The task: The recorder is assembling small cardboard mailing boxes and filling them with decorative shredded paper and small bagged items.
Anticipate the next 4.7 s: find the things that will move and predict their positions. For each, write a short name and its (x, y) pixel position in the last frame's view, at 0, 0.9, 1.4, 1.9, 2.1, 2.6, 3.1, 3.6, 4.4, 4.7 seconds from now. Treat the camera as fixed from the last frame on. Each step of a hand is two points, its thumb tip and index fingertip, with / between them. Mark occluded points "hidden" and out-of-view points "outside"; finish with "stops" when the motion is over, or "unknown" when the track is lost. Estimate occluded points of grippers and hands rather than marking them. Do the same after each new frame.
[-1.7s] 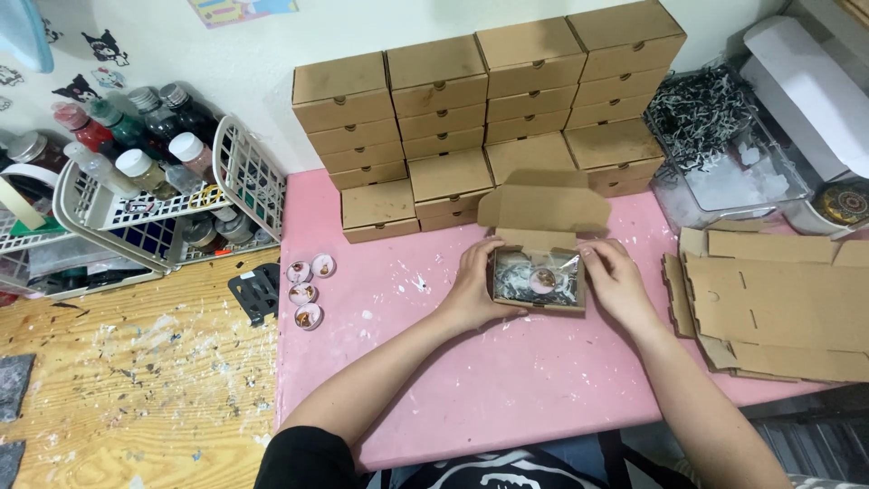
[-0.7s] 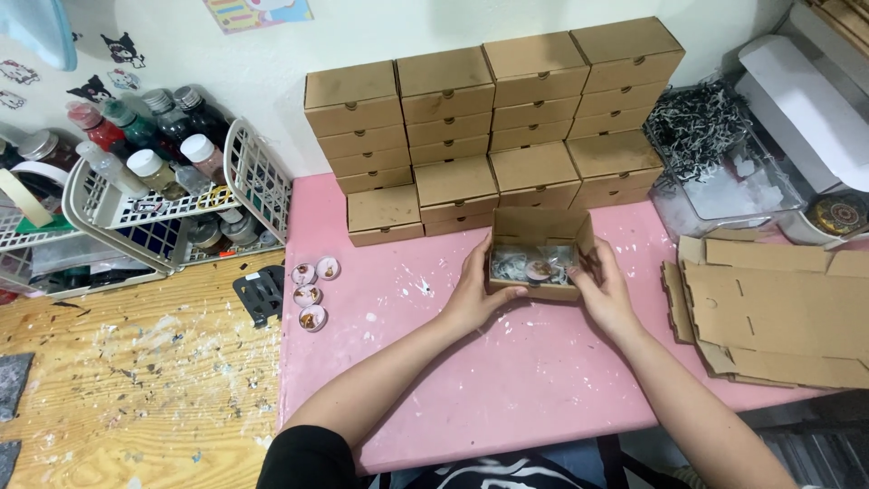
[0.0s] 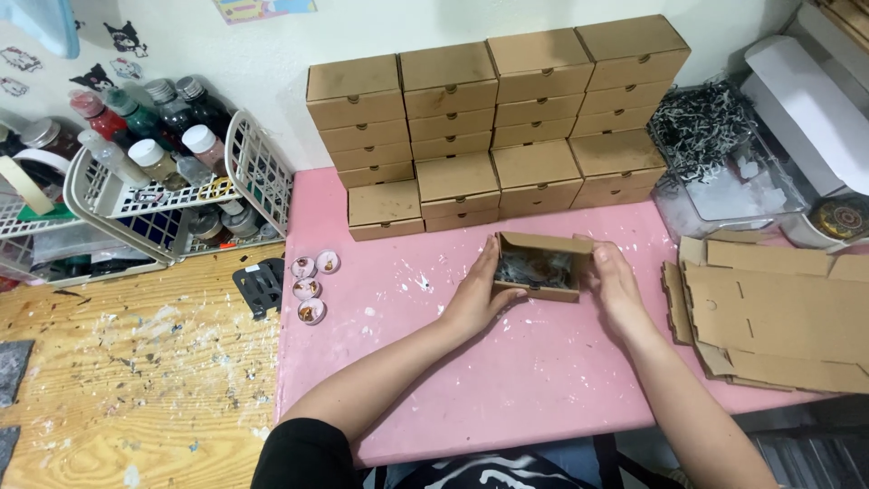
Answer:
brown cardboard mailing box: (542, 268) (535, 268) (530, 266) (516, 277) (481, 265) (389, 201) (383, 197) stops
brown cardboard mailing box: (781, 314) (781, 314) (781, 314) (781, 314) (781, 314) (781, 314) (781, 314) (781, 314) (781, 314) (824, 330)
left hand: (524, 294)/(492, 236) (513, 291)/(499, 234) (517, 282)/(499, 246) (499, 313)/(498, 249) (454, 306)/(464, 239) (377, 245)/(367, 190) (383, 231)/(332, 186) (384, 227)/(350, 199) (393, 229)/(321, 174) (520, 291)/(519, 247)
right hand: (611, 247)/(580, 245) (564, 281)/(560, 254) (558, 283)/(552, 259) (542, 288)/(533, 268) (532, 278)/(527, 251) (478, 240)/(471, 195) (524, 188)/(566, 148) (568, 195)/(634, 154) (594, 204)/(660, 157) (674, 245)/(710, 248)

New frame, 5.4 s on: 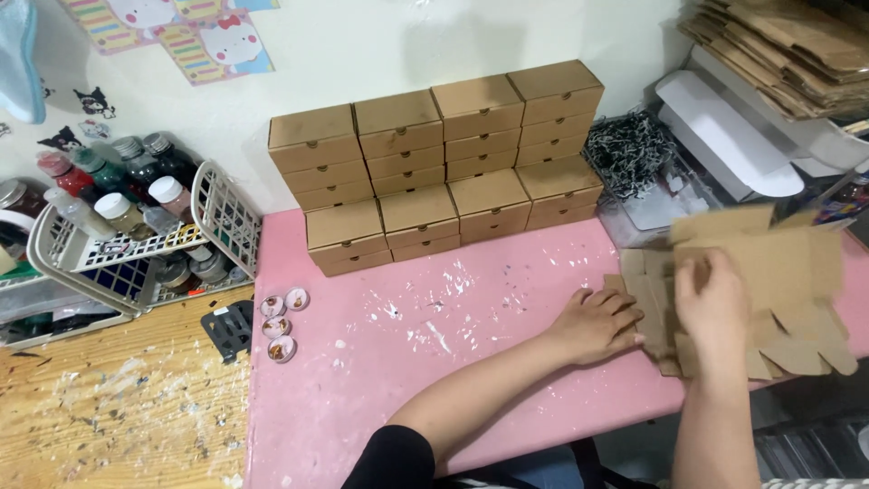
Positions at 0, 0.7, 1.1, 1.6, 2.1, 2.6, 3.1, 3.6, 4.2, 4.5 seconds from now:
brown cardboard mailing box: (760, 289) (512, 225) (520, 224) (497, 259) (492, 258) (489, 285) (486, 278) (477, 277) (484, 296) (485, 295)
left hand: (639, 342)/(639, 313) (461, 314)/(474, 299) (446, 287)/(443, 252) (455, 335)/(475, 295) (454, 316)/(447, 310) (466, 321)/(453, 292) (463, 315)/(445, 254) (457, 302)/(444, 257) (472, 377)/(472, 277) (480, 377)/(477, 279)
right hand: (679, 266)/(694, 256) (533, 295)/(519, 284) (522, 292)/(489, 269) (488, 352)/(474, 343) (486, 301)/(474, 266) (498, 296)/(502, 258) (523, 261)/(518, 246) (527, 312)/(513, 219) (496, 315)/(491, 251) (496, 312)/(491, 251)

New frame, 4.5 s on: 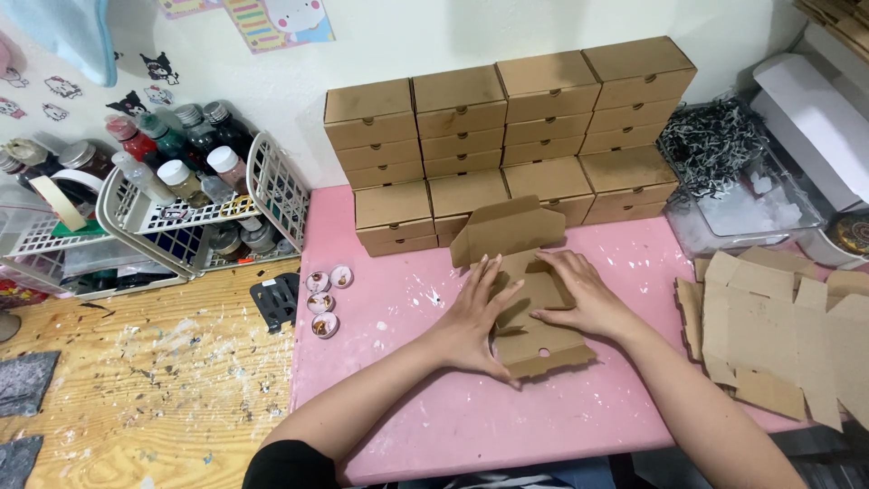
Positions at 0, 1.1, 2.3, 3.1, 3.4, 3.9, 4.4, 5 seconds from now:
brown cardboard mailing box: (527, 299) (521, 278) (541, 287) stops
bunch of black and white shredded paper: hidden hidden (726, 171) (664, 180) (590, 218) (558, 279) (545, 297) (531, 297)
left hand: (513, 385)/(520, 282) (512, 325)/(510, 318) (667, 241)/(674, 196) (628, 182)/(638, 188) (582, 214)/(582, 227) (546, 285)/(552, 263) (528, 301)/(532, 272) (514, 287)/(524, 269)
right hand: (536, 317)/(537, 251) (530, 333)/(548, 324) (724, 195)/(741, 168) (745, 183)/(742, 183) (729, 198)/(762, 177) (572, 286)/(550, 250) (565, 297)/(562, 287) (574, 294)/(538, 286)

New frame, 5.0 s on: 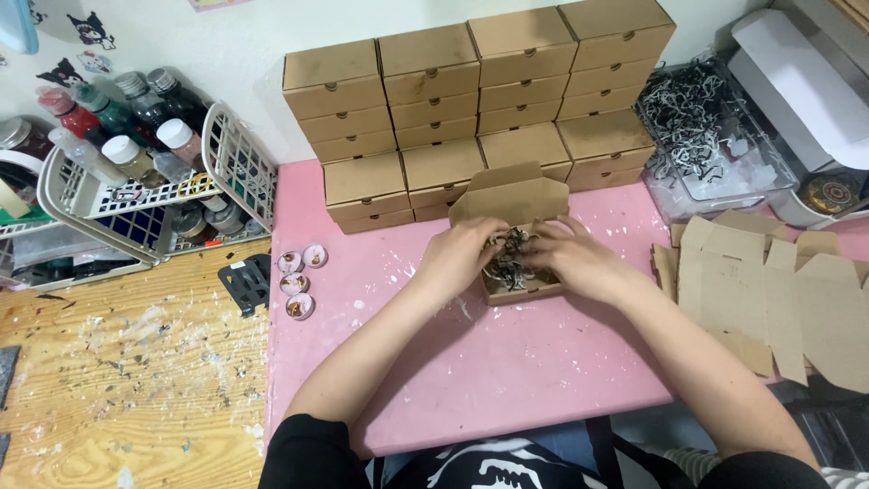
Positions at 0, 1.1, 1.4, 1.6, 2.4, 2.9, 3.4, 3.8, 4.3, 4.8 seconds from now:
bunch of black and white shredded paper: (512, 259) (533, 257) (534, 259) (536, 260) (517, 280) stops
small clear plastic bag: hidden hidden (695, 178) (702, 172) (562, 230) (504, 231) (494, 232) (494, 258) (483, 242) (431, 186)
left hand: (495, 250)/(505, 232) (532, 289)/(514, 275) (533, 285)/(520, 272) (532, 285)/(523, 261) (516, 233)/(503, 171) (486, 227)/(486, 217) (487, 225)/(483, 206) (500, 246)/(510, 221) (472, 218)/(467, 213) (409, 184)/(402, 180)
right hand: (556, 256)/(519, 248) (689, 186)/(692, 177) (693, 193)/(687, 177) (689, 188)/(700, 157) (567, 225)/(560, 221) (519, 242)/(528, 208) (516, 242)/(524, 217) (519, 253)/(513, 238) (503, 277)/(498, 275) (436, 317)/(430, 304)

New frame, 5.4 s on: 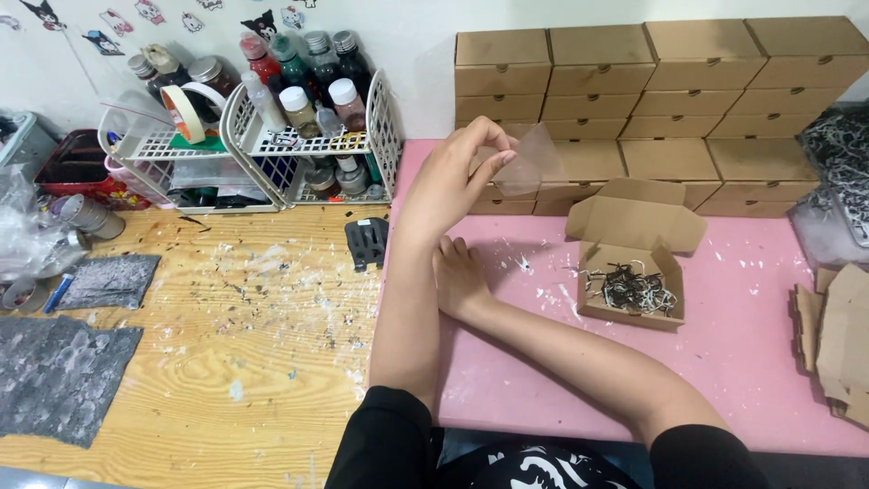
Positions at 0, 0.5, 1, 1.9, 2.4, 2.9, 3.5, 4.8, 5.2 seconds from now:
small clear plastic bag: (530, 160) (515, 157) (543, 221) (596, 302) (590, 288) (639, 241) (630, 283) (640, 288) (640, 288)
small round pink trinket: (459, 263) (481, 261) (628, 213) (620, 243) (592, 281) (647, 239) (636, 287) (645, 287) (645, 287)
left hand: (511, 154)/(497, 149) (498, 151)/(486, 145) (531, 190)/(527, 188) (602, 271)/(608, 262) (599, 261)/(601, 255) (604, 230)/(603, 203) (563, 257)/(573, 239) (612, 328)/(600, 247) (615, 319)/(574, 231)
right hand: (424, 279)/(433, 247) (482, 282)/(484, 254) (635, 231)/(626, 196) (634, 246)/(625, 231) (628, 246)/(610, 249) (661, 245)/(660, 222) (645, 280)/(650, 258) (681, 270)/(684, 256) (681, 264)/(705, 238)

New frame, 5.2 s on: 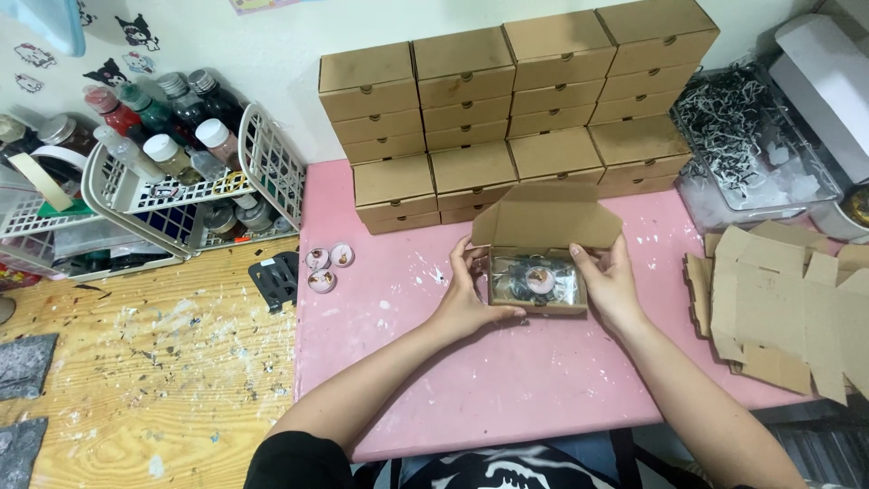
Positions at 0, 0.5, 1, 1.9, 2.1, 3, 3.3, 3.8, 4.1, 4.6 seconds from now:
brown cardboard mailing box: (538, 268) (522, 261) (525, 263) (518, 262) (517, 261) (491, 242) (400, 190) (369, 175) (370, 173) (376, 174)
small clear plastic bag: (535, 280) (519, 263) hidden hidden hidden hidden hidden hidden hidden hidden
small round pink trinket: (539, 278) (520, 261) hidden hidden hidden hidden hidden hidden hidden hidden
left hand: (521, 316)/(470, 236) (506, 291)/(473, 231) (509, 293)/(477, 234) (494, 272)/(488, 242) (489, 268)/(487, 244) (483, 279)/(451, 201) (405, 224)/(353, 164) (360, 200)/(332, 176) (357, 199)/(332, 177) (461, 247)/(432, 192)
right hand: (575, 249)/(593, 219) (539, 288)/(562, 224) (563, 258)/(560, 229) (549, 268)/(539, 246) (546, 275)/(550, 228) (536, 248)/(535, 212) (438, 220)/(432, 174) (399, 196)/(397, 161) (400, 196)/(399, 158) (566, 221)/(587, 206)

